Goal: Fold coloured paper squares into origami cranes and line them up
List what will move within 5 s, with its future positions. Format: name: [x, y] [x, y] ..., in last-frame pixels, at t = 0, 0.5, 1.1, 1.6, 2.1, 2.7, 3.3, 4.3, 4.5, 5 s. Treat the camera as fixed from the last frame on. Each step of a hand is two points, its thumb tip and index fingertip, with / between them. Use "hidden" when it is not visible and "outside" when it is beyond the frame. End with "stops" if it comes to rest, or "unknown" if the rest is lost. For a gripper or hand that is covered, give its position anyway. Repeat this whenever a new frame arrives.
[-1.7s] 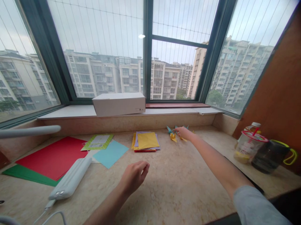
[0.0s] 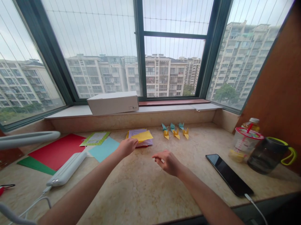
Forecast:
yellow origami paper square: [142, 136] [148, 159] [149, 166] [153, 160] [145, 167] [141, 157] [139, 158] [138, 153] [137, 153] [146, 157]
left hand: [138, 143]/[136, 148] [145, 175]/[150, 168] [138, 159]/[143, 158] [132, 155]/[136, 154] [140, 161]/[140, 165] [136, 157]/[145, 161] [140, 161]/[144, 157] [140, 159]/[144, 160] [140, 159]/[142, 159] [141, 165]/[147, 170]
right hand: [156, 160]/[151, 158] [148, 157]/[146, 157] [151, 161]/[147, 158] [158, 159]/[159, 158] [158, 156]/[153, 153] [155, 164]/[148, 162] [153, 160]/[151, 162] [151, 156]/[151, 162] [150, 157]/[150, 161] [150, 159]/[150, 158]

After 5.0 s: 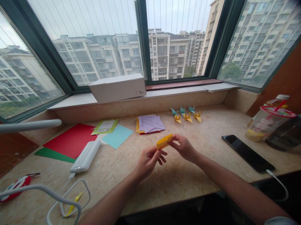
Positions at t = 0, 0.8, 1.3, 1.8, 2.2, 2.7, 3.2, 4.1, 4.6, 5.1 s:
yellow origami paper square: [164, 141] [160, 140] [161, 141] [161, 141] [160, 144] [161, 148] [162, 150] stops
left hand: [162, 150]/[167, 153] [157, 145]/[157, 143] [165, 150]/[163, 146] [159, 145]/[160, 147] [157, 144]/[153, 140] [159, 146]/[157, 145] [163, 149]/[161, 145] [161, 155]/[163, 142] [162, 156]/[161, 140] [160, 154]/[159, 139]
right hand: [168, 143]/[167, 142] [167, 150]/[165, 149] [169, 140]/[168, 138] [169, 144]/[164, 144] [166, 151]/[161, 136] [165, 151]/[160, 138] [164, 151]/[160, 138] [165, 152]/[159, 142] [164, 153]/[160, 150] [166, 151]/[165, 149]

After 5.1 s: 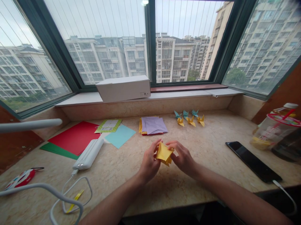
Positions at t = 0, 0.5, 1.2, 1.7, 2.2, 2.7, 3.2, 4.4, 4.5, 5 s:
yellow origami paper square: [164, 154] [164, 157] [172, 156] [172, 156] [168, 161] [164, 153] [165, 154] [169, 159] [170, 158] [167, 145]
left hand: [163, 156]/[163, 140] [163, 155]/[165, 144] [170, 161]/[170, 146] [171, 160]/[170, 146] [167, 151]/[167, 146] [163, 147]/[165, 146] [163, 149]/[163, 147] [164, 152]/[163, 151] [163, 151]/[163, 149] [163, 150]/[161, 148]
right hand: [169, 153]/[168, 151] [169, 155]/[170, 155] [173, 150]/[172, 148] [174, 149]/[174, 150] [171, 156]/[167, 155] [170, 150]/[168, 140] [170, 150]/[168, 144] [173, 148]/[174, 151] [173, 148]/[173, 149] [174, 151]/[172, 150]

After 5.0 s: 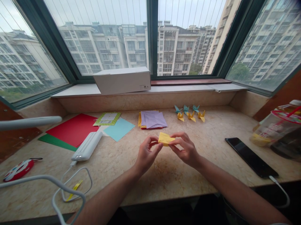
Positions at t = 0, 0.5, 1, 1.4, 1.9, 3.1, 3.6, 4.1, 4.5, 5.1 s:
yellow origami paper square: [166, 139] [168, 139] [169, 145] [170, 147] [169, 150] [163, 134] [164, 134] [161, 132] [162, 133] [166, 134]
left hand: [162, 144]/[159, 142] [161, 144]/[160, 143] [162, 146]/[162, 144] [162, 148]/[163, 147] [160, 146]/[161, 147] [154, 137]/[157, 143] [157, 138]/[160, 142] [156, 137]/[158, 142] [157, 139]/[159, 142] [158, 139]/[160, 144]
right hand: [172, 145]/[170, 145] [171, 146]/[167, 141] [173, 145]/[169, 143] [173, 144]/[169, 143] [171, 144]/[169, 146] [169, 150]/[168, 144] [170, 143]/[170, 140] [171, 139]/[171, 131] [169, 143]/[169, 139] [170, 141]/[169, 143]

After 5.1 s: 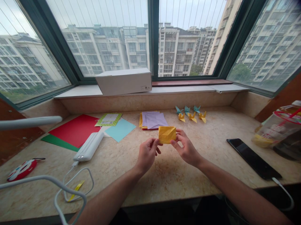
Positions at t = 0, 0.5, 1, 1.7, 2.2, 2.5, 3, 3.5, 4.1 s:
yellow origami paper square: [167, 135] [166, 135] [166, 138] [166, 142] [160, 147] [160, 148] [165, 140] stops
left hand: [159, 139]/[161, 145] [161, 141]/[163, 145] [162, 141]/[162, 143] [164, 143]/[162, 138] [161, 142]/[159, 136] [162, 142]/[156, 134] [165, 145]/[161, 133] [165, 145]/[166, 147] [167, 146]/[167, 148]
right hand: [171, 141]/[171, 143] [171, 141]/[169, 141] [171, 143]/[174, 135] [171, 141]/[171, 134] [172, 147]/[164, 145] [169, 152]/[164, 151] [169, 144]/[170, 144] [169, 146]/[170, 144] [171, 141]/[173, 140]

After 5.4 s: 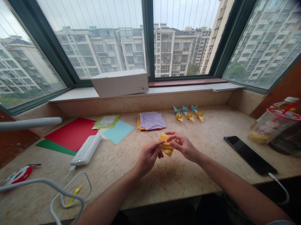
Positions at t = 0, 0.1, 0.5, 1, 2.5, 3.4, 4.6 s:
left hand: [162, 146]/[166, 142] [162, 146]/[166, 142] [162, 145]/[160, 136] [166, 147]/[165, 147] [166, 147]/[166, 150] [167, 149]/[166, 156] [158, 140]/[161, 147]
right hand: [171, 143]/[168, 142] [170, 144]/[168, 141] [168, 144]/[167, 136] [168, 142]/[168, 134] [167, 146]/[164, 145] [166, 146]/[167, 148] [166, 151]/[161, 147]

